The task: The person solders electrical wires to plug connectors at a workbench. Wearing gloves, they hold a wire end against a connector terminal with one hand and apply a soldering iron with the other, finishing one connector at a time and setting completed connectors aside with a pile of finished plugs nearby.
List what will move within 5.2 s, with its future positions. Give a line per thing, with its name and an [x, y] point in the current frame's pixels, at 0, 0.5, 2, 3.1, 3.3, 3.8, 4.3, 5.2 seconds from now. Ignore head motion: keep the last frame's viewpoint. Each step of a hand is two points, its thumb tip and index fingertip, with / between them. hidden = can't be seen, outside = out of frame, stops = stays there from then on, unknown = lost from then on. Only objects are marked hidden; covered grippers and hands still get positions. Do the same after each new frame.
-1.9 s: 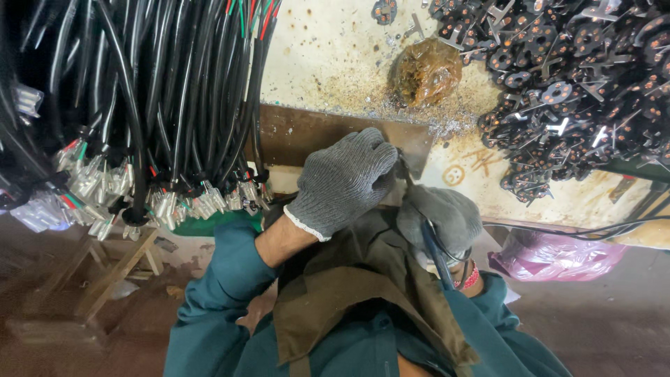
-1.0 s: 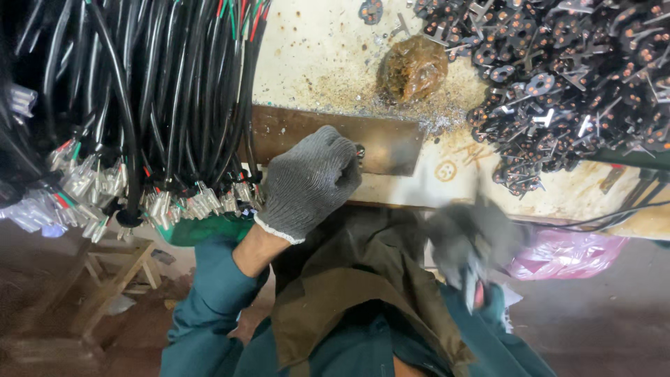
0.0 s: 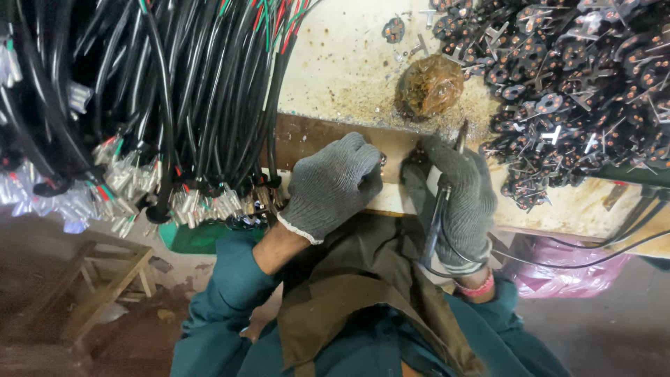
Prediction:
soldering iron with blue handle: [442, 199] [448, 213] [454, 202] [445, 215] [450, 211] [453, 222] [455, 222] [468, 213]
black cable with colored wire ends: hidden hidden [269, 85] [366, 188] [371, 197] [369, 189] [372, 187] [390, 195]
left hand: [374, 170]/[373, 164] [373, 168]/[369, 167] [276, 126]/[266, 126] [370, 198]/[368, 184] [375, 209]/[374, 189] [374, 190]/[369, 185] [376, 195]/[368, 178] [393, 205]/[388, 194]
right hand: [409, 167]/[430, 153] [413, 196]/[423, 163] [426, 169]/[445, 168] [437, 182]/[452, 180] [400, 196]/[412, 187] [398, 206]/[412, 193] [406, 201]/[412, 194] [407, 204]/[443, 182]

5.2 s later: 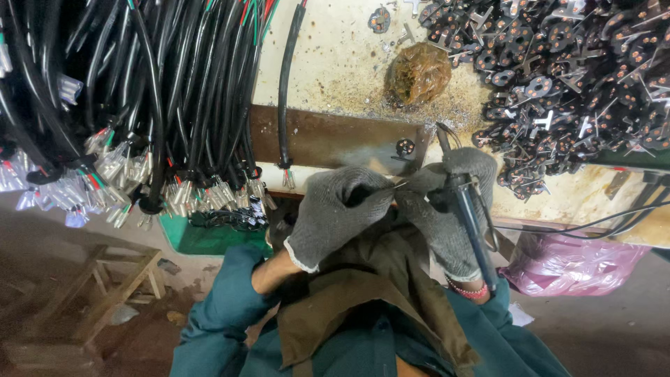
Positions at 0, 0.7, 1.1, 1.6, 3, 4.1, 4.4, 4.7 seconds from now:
soldering iron with blue handle: [464, 204] [485, 213] [445, 201] [436, 208] [428, 231] [441, 206] [461, 209] [457, 185]
round black connector with metal tab: [405, 147] [405, 147] [405, 147] [383, 156] [387, 159] [388, 156] hidden hidden
black cable with colored wire ends: [385, 188] [375, 154] [368, 128] [365, 166] hidden hidden hidden hidden
left hand: [387, 198]/[383, 187] [397, 156]/[389, 153] [394, 125]/[381, 119] [374, 170]/[377, 159] [383, 171]/[385, 157] [386, 175]/[382, 158] [388, 170]/[378, 166] [389, 160]/[378, 150]
right hand: [403, 198]/[438, 174] [428, 173]/[452, 169] [399, 171]/[434, 161] [398, 192]/[421, 161] [401, 207]/[413, 201] [429, 196]/[432, 188] [459, 202]/[467, 199] [426, 154]/[435, 149]

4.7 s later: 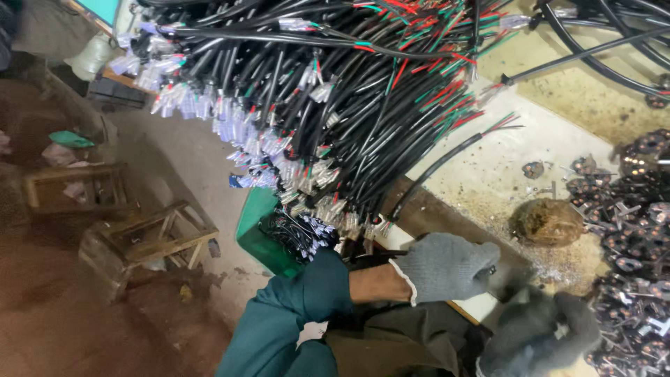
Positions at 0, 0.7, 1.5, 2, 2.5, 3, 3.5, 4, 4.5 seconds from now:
soldering iron with blue handle: [544, 340] [516, 370] [527, 359] [547, 363] [502, 338] [516, 342] [517, 338] [523, 374] [488, 361]
round black connector with metal tab: hidden hidden [493, 285] [516, 202] [487, 276] [500, 282] stops
black cable with colored wire ends: hidden hidden [475, 297] [514, 224] [471, 286] [484, 282] [487, 279] [391, 254] [391, 254]
left hand: [487, 279]/[480, 266] [501, 283]/[486, 272] [471, 301]/[476, 290] [514, 228]/[512, 224] [469, 289]/[469, 278] [479, 285]/[485, 275] stops
right hand: [524, 294]/[536, 295] [481, 312]/[491, 310] [486, 314]/[534, 330] [516, 311]/[556, 328] [476, 300]/[498, 280] [498, 290]/[520, 284] [487, 292]/[518, 286] [500, 323]/[513, 311] [479, 330]/[486, 326]

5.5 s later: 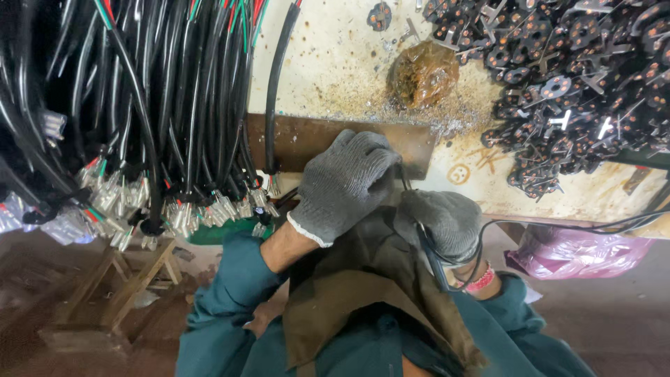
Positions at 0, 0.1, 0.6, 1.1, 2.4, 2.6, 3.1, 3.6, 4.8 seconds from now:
soldering iron with blue handle: [422, 232] [431, 230] [431, 227] [483, 221] [484, 203] [466, 208] [474, 199] [464, 189] [452, 216]
black cable with colored wire ends: [287, 196] [287, 196] [286, 196] [284, 197] hidden hidden [423, 186] hidden hidden
black cable with colored wire ends: [272, 82] [272, 82] [272, 82] [272, 82] [272, 82] [272, 82] [272, 82] [272, 47] [372, 193]
left hand: [389, 175]/[392, 160] [388, 178]/[389, 164] [388, 175]/[386, 161] [387, 173]/[393, 160] [379, 167]/[372, 164] [386, 172]/[379, 167] [402, 192]/[395, 161] [263, 83]/[256, 55] [372, 204]/[367, 190]
right hand: [403, 215]/[409, 210] [415, 202]/[419, 213] [401, 224]/[414, 199] [469, 204]/[455, 198] [453, 175]/[478, 151] [431, 184]/[461, 161] [474, 152]/[508, 144] [431, 157]/[460, 147] [393, 198]/[399, 184]

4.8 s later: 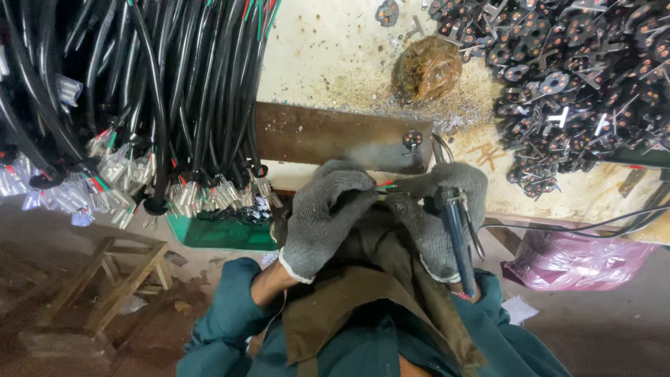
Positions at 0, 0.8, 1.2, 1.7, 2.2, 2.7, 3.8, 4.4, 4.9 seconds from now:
soldering iron with blue handle: [452, 215] [458, 220] [440, 225] [461, 211] [464, 209] [444, 199] [425, 235] [431, 228] [418, 233]
round black connector with metal tab: [412, 139] [412, 139] [412, 139] [412, 139] [412, 139] [410, 146] [389, 151] stops
black cable with colored wire ends: [375, 190] [385, 193] [363, 178] [393, 191] [387, 132] [365, 158] hidden hidden hidden
left hand: [374, 200]/[370, 186] [379, 204]/[379, 192] [367, 192]/[371, 190] [384, 202]/[383, 186] [393, 139]/[383, 136] [368, 161]/[360, 156] [383, 171]/[378, 160] [386, 173]/[387, 153] [384, 175]/[387, 156]
right hand: [395, 197]/[401, 182] [397, 203]/[407, 185] [386, 208]/[395, 184] [402, 202]/[433, 162] [421, 167]/[454, 147] [415, 162]/[436, 154] [402, 223]/[410, 201] [407, 203]/[416, 195] [394, 212]/[402, 199]

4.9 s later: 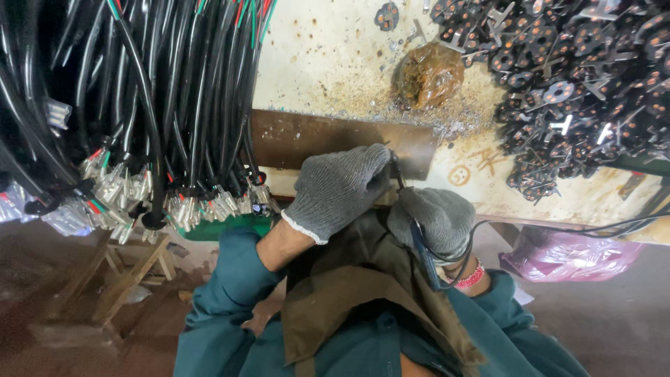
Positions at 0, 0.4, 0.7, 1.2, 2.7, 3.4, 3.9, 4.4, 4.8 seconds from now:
soldering iron with blue handle: [418, 232] [417, 227] [519, 254] [433, 194] [459, 210] [465, 204] [464, 203] [437, 205] [438, 200]
round black connector with metal tab: [392, 155] [391, 153] [390, 155] hidden [388, 151] [402, 154] [380, 62] [399, 128] [409, 164]
black cable with colored wire ends: hidden hidden hidden hidden [379, 170] [387, 170] [395, 88] hidden hidden
left hand: [383, 175]/[386, 156] [384, 170]/[387, 151] [382, 163]/[383, 157] [386, 164]/[380, 160] [381, 184]/[383, 170] [395, 169]/[389, 163] [396, 101]/[389, 94] [385, 180]/[389, 166] [396, 171]/[393, 156]
right hand: [394, 211]/[401, 199] [399, 203]/[405, 191] [466, 207]/[492, 197] [404, 165]/[429, 150] [403, 193]/[430, 179] [414, 181]/[418, 168] [422, 167]/[428, 153] [404, 178]/[421, 163] [402, 177]/[431, 161]

